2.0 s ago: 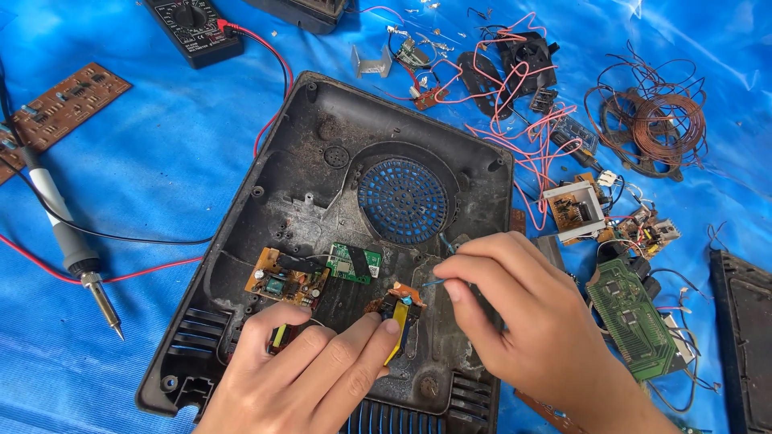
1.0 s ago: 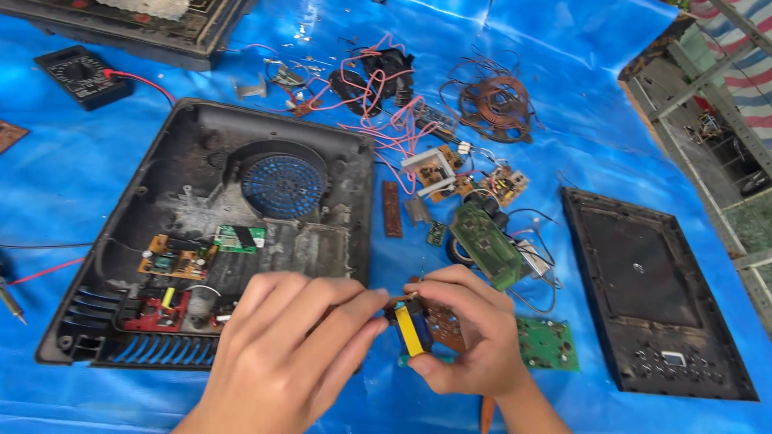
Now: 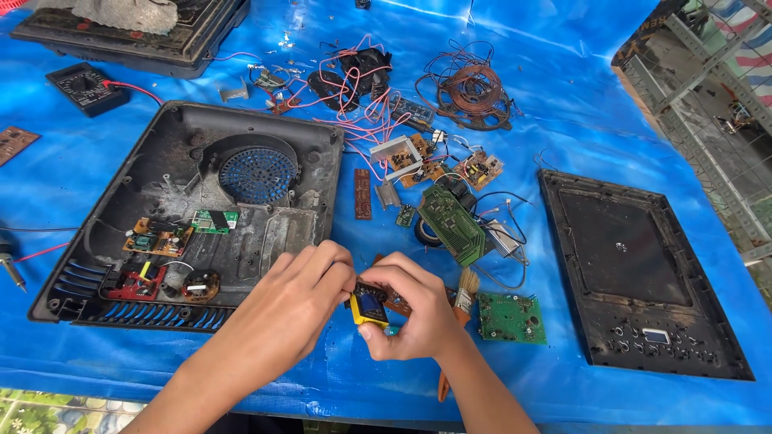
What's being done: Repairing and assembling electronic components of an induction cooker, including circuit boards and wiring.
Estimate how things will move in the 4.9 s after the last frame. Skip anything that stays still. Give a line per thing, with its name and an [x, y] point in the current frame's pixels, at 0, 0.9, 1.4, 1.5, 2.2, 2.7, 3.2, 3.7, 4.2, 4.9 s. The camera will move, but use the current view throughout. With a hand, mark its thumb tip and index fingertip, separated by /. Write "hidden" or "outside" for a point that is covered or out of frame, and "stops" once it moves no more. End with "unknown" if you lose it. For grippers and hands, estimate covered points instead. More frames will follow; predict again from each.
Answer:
small transformer board with yellow label: [368, 305] [372, 296] [374, 293] [374, 292] [372, 289] [378, 281] [340, 290] [342, 297] [341, 295] [330, 363]
left hand: [342, 293]/[342, 292] [319, 292]/[345, 287] [330, 286]/[349, 281] [335, 284]/[346, 285] [342, 277]/[349, 276] [355, 285]/[353, 269] [354, 315]/[329, 269] [355, 321]/[328, 265] [356, 316]/[329, 265] [344, 381]/[328, 331]
right hand: [360, 326]/[359, 279] [359, 317]/[362, 273] [362, 311]/[365, 269] [360, 312]/[363, 271] [359, 303]/[362, 269] [376, 304]/[380, 256] [369, 293]/[355, 255] [362, 275]/[357, 268] [361, 271]/[356, 266] [379, 262]/[375, 257]

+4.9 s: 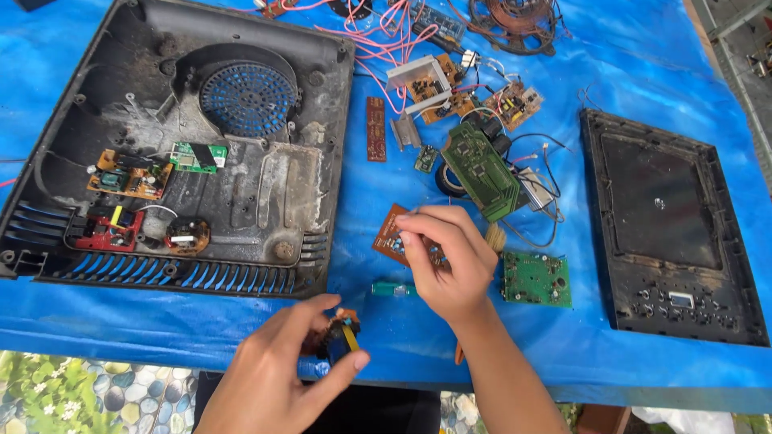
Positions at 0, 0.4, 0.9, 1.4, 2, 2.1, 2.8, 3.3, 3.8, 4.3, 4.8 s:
roll of black electrical tape: [452, 180] [452, 180] [452, 180] [452, 180] [452, 180] [447, 180] [372, 292] [363, 426] outside [381, 422] [377, 410]
left hand: [360, 360]/[340, 302] [363, 355]/[348, 322] [367, 372]/[342, 320] [354, 367]/[338, 324] [275, 422]/[291, 366] outside/[285, 361] outside/[280, 385] outside outside outside [328, 420]/[330, 428]
right hand: [407, 230]/[402, 223] [382, 313]/[387, 305] [373, 341]/[373, 333] [380, 340]/[377, 318] [455, 219]/[449, 212] [444, 187]/[449, 194] [384, 330]/[380, 317] outside outside outside/[358, 424] [363, 430]/[360, 409]

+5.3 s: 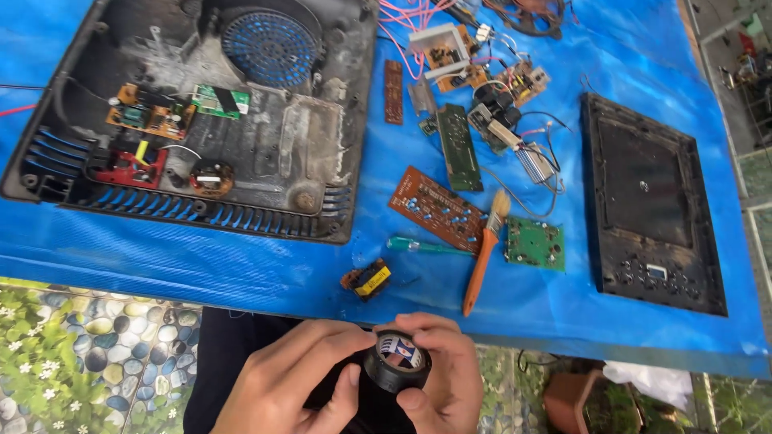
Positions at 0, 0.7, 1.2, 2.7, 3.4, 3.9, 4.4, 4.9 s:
roll of black electrical tape: [397, 360] [440, 342] [433, 348] [434, 354] [437, 353] [444, 351] [438, 353] [437, 353]
left hand: [359, 366]/[373, 341] [417, 367]/[431, 348] [426, 367]/[425, 365] [410, 369]/[419, 360] [413, 368]/[425, 361] [426, 371]/[435, 357] [418, 374]/[427, 364] [414, 372]/[428, 362]
right hand: [408, 385]/[411, 337] [453, 343]/[432, 324] [444, 352]/[425, 330] [450, 354]/[424, 336] [453, 356]/[428, 336] [466, 348]/[434, 333] [465, 355]/[432, 335] [462, 355]/[430, 335]

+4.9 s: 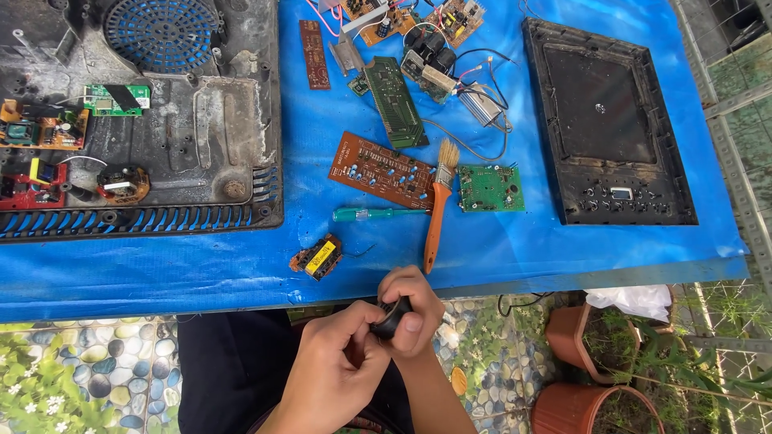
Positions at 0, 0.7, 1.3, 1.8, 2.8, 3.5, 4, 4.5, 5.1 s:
roll of black electrical tape: [391, 317] [394, 318] [397, 315] [395, 316] [396, 307] [398, 278] [402, 265] [410, 242] [398, 270]
left hand: [376, 339]/[388, 327] [376, 338]/[389, 327] [381, 336]/[393, 326] [393, 320]/[384, 327] [390, 302]/[394, 305] unknown
right hand: [412, 313]/[386, 300] [416, 314]/[389, 301] [420, 311]/[392, 300] [417, 312]/[391, 305] [415, 297]/[390, 297] [398, 286]/[396, 267] unknown

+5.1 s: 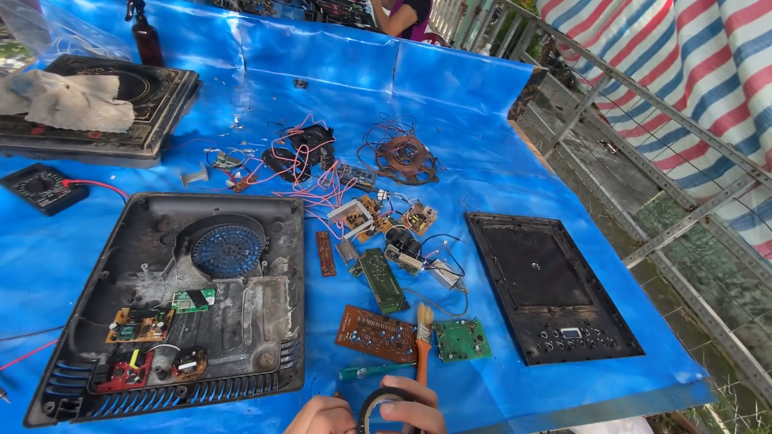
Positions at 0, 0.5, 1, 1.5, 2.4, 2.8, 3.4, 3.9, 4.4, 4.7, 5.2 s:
roll of black electrical tape: [388, 414] [388, 416] outside outside [374, 420] [373, 406] [382, 410] [382, 414] [398, 410] [403, 419] [408, 422]
left hand: [360, 425]/[357, 429] [355, 427]/[365, 406] outside outside outside [345, 406]/[350, 406] [343, 391]/[349, 398] [343, 374]/[347, 379] [353, 408]/[356, 404] [354, 423]/[362, 421] [367, 426]/[356, 417]
right hand: [371, 429]/[375, 420] outside/[379, 430] outside outside [395, 405]/[384, 393] [388, 389]/[374, 381] [392, 390]/[374, 384] [396, 395]/[378, 386] [404, 416]/[405, 397] [409, 420]/[409, 404] outside/[416, 425]

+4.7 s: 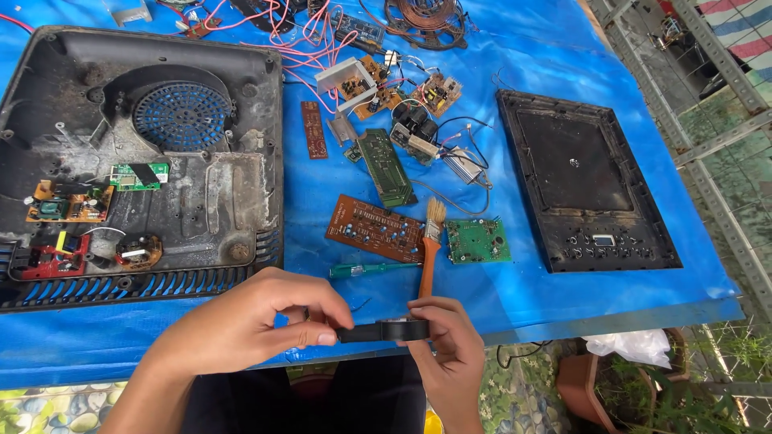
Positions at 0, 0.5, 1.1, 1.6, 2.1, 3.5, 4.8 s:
roll of black electrical tape: [404, 329] [411, 333] [398, 329] [397, 332] [379, 334] [380, 346] [366, 346]
teal tester screwdriver: [363, 270] [363, 270] [363, 270] [363, 270] [359, 267] [441, 296] [420, 306]
left hand: [339, 337]/[350, 332] [358, 335]/[344, 325] [347, 314]/[373, 308] [390, 324]/[393, 319] [394, 333]/[393, 323] [377, 345]/[381, 351] [353, 343]/[364, 362]
right hand: [411, 327]/[412, 310] [408, 345]/[420, 336] [403, 346]/[425, 310] [382, 344]/[398, 325] [373, 271]/[370, 257] [444, 287]/[431, 287] [419, 303]/[409, 296]

